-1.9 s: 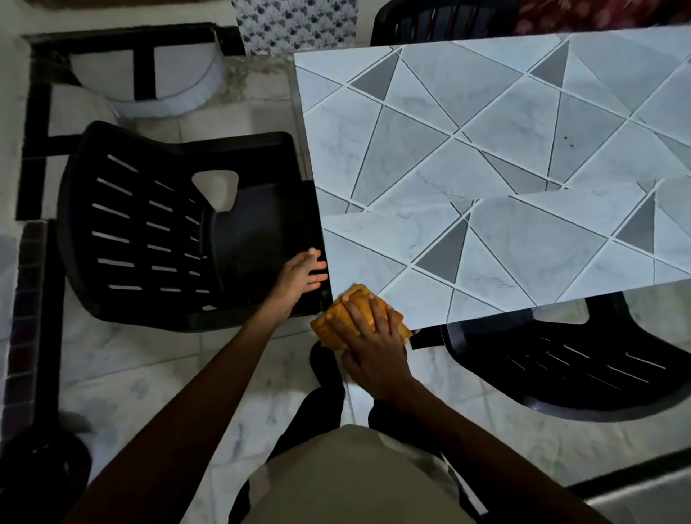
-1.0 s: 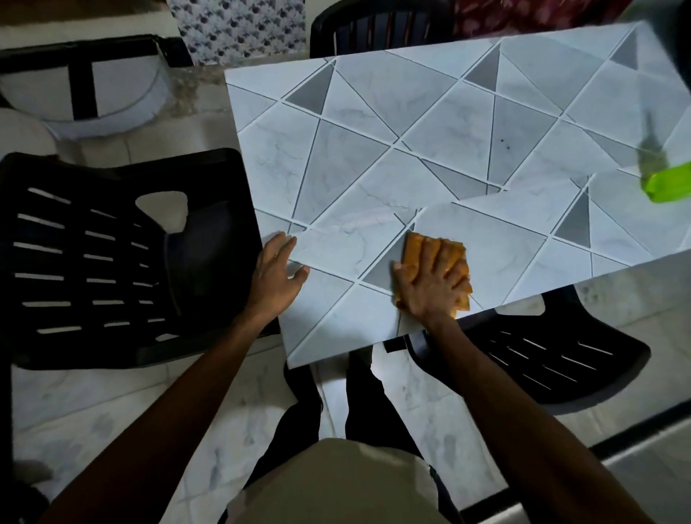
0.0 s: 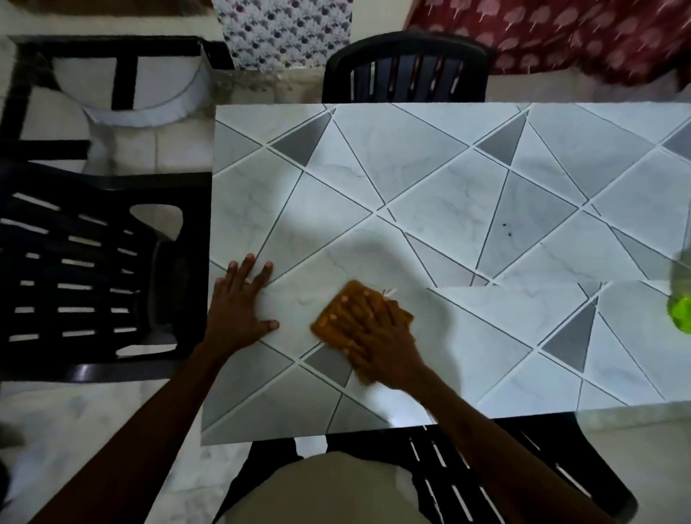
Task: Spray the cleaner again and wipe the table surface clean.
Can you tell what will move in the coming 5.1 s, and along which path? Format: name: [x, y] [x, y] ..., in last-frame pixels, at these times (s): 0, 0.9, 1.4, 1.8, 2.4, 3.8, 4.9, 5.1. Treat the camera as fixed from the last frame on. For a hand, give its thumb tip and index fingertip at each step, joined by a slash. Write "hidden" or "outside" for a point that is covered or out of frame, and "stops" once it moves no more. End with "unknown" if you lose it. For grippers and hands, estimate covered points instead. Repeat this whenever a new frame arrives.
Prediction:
orange cloth rag: [358, 322] [460, 302] [461, 361] [519, 312] [404, 345] [298, 366] [400, 374] [438, 371]
left hand: [280, 324]/[266, 265] [393, 342]/[398, 283] [401, 350]/[415, 295] [384, 338]/[376, 283] [303, 318]/[288, 270] [189, 360]/[208, 329] [282, 367]/[288, 331] [286, 367]/[286, 334]
right hand: [348, 345]/[339, 314] [442, 315]/[451, 289] [429, 364]/[450, 340] [496, 304]/[523, 287] [386, 374]/[387, 336] [266, 378]/[277, 343] [389, 397]/[382, 362] [417, 379]/[419, 344]

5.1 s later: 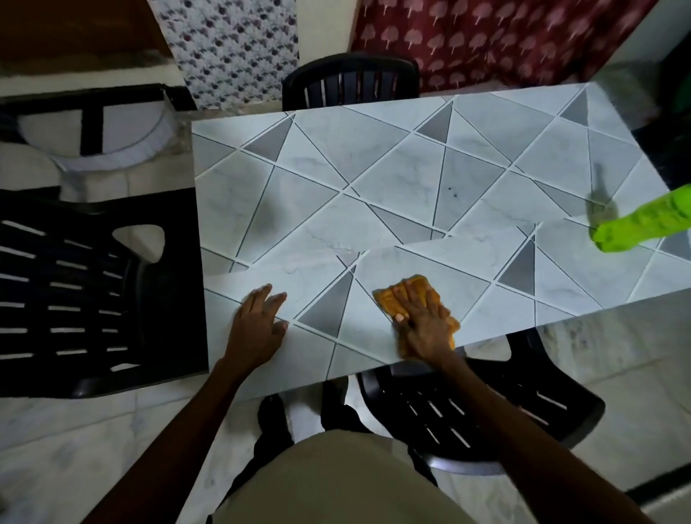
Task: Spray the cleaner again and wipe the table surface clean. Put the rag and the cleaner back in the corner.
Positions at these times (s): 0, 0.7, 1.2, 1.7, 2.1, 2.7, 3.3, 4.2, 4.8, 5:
orange cloth rag: [415, 307] [305, 365] [376, 406] outside outside outside outside outside outside outside
green spray bottle with pink trigger: [648, 221] [648, 221] [648, 221] [648, 221] [648, 221] [648, 221] [635, 216] [535, 389] outside outside
left hand: [283, 326]/[279, 300] [293, 316]/[288, 306] [369, 343]/[353, 345] outside/[611, 478] outside outside outside outside outside outside
right hand: [398, 314]/[396, 292] [307, 319]/[284, 336] [400, 399]/[394, 387] outside/[648, 493] outside outside outside [619, 416]/[579, 368] outside outside

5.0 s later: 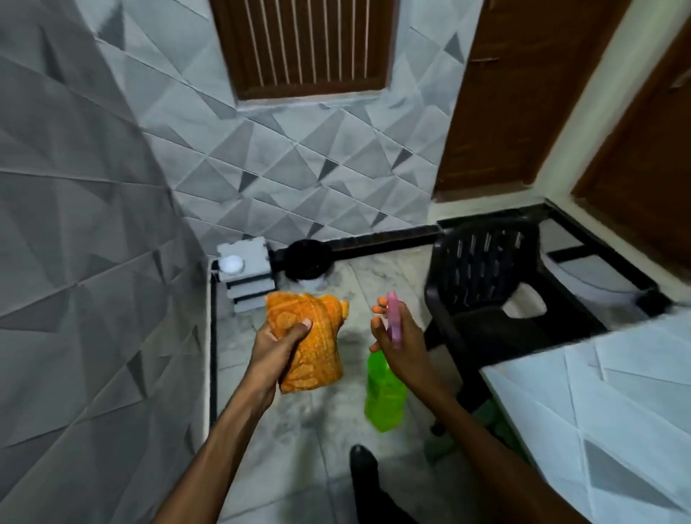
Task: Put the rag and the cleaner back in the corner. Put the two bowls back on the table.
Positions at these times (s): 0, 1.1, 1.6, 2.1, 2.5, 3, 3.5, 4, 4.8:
orange cloth rag: [308, 338] [194, 152] [208, 187] [222, 224] [223, 234] stops
green spray bottle with pink trigger: [387, 381] [243, 177] [242, 202] [241, 222] [239, 220] [242, 223] stops
small white bowl: [231, 264] [231, 264] [231, 264] [231, 264] [231, 264] [231, 264] [231, 264] [231, 264] [226, 219]
left hand: [310, 321]/[305, 315] [199, 161]/[193, 161] [210, 196]/[211, 206] [225, 234]/[228, 233] [227, 245]/[229, 244] [231, 246]/[231, 247] [226, 241]/[224, 248] [222, 255]/[220, 258] [217, 215]/[217, 216]
right hand: [374, 312]/[384, 298] [225, 140]/[238, 151] [229, 183]/[240, 185] [235, 211]/[241, 207] [233, 214]/[240, 209] [236, 217]/[245, 213] [239, 222]/[249, 219] [247, 247]/[254, 247] [237, 217]/[240, 217]

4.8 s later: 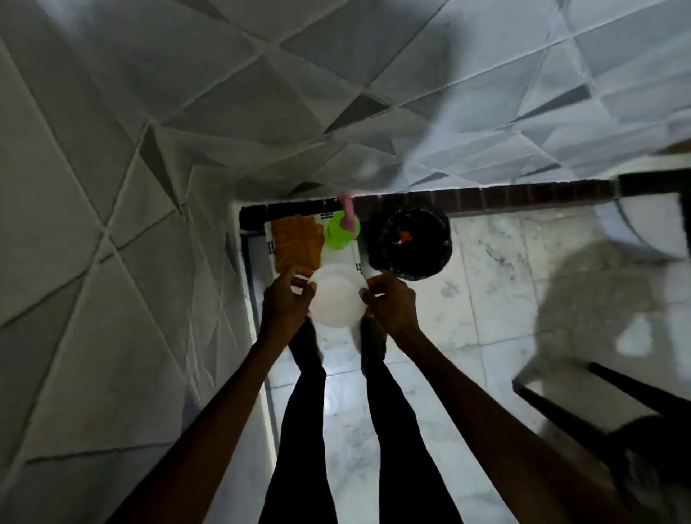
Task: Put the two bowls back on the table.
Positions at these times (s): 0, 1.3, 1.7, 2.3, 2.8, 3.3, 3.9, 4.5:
small white bowl: [337, 296] hidden hidden hidden hidden hidden hidden outside

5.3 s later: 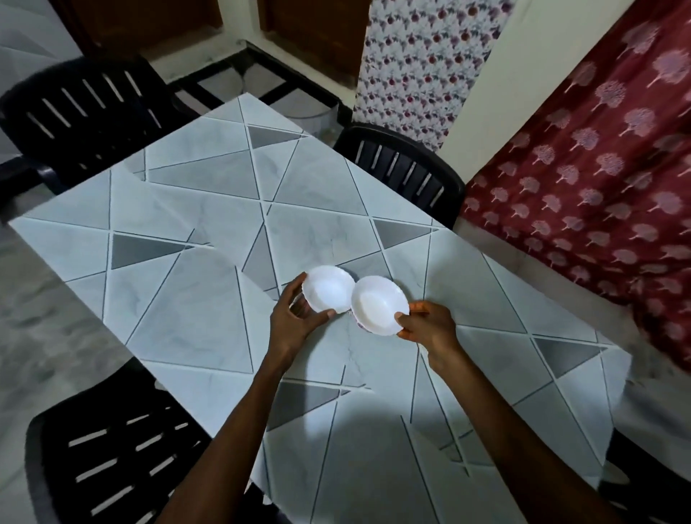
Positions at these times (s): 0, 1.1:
small white bowl: [380, 305] [404, 335]
small white bowl: [328, 290] [340, 280]
right hand: [395, 317]/[403, 312] [423, 348]/[427, 345]

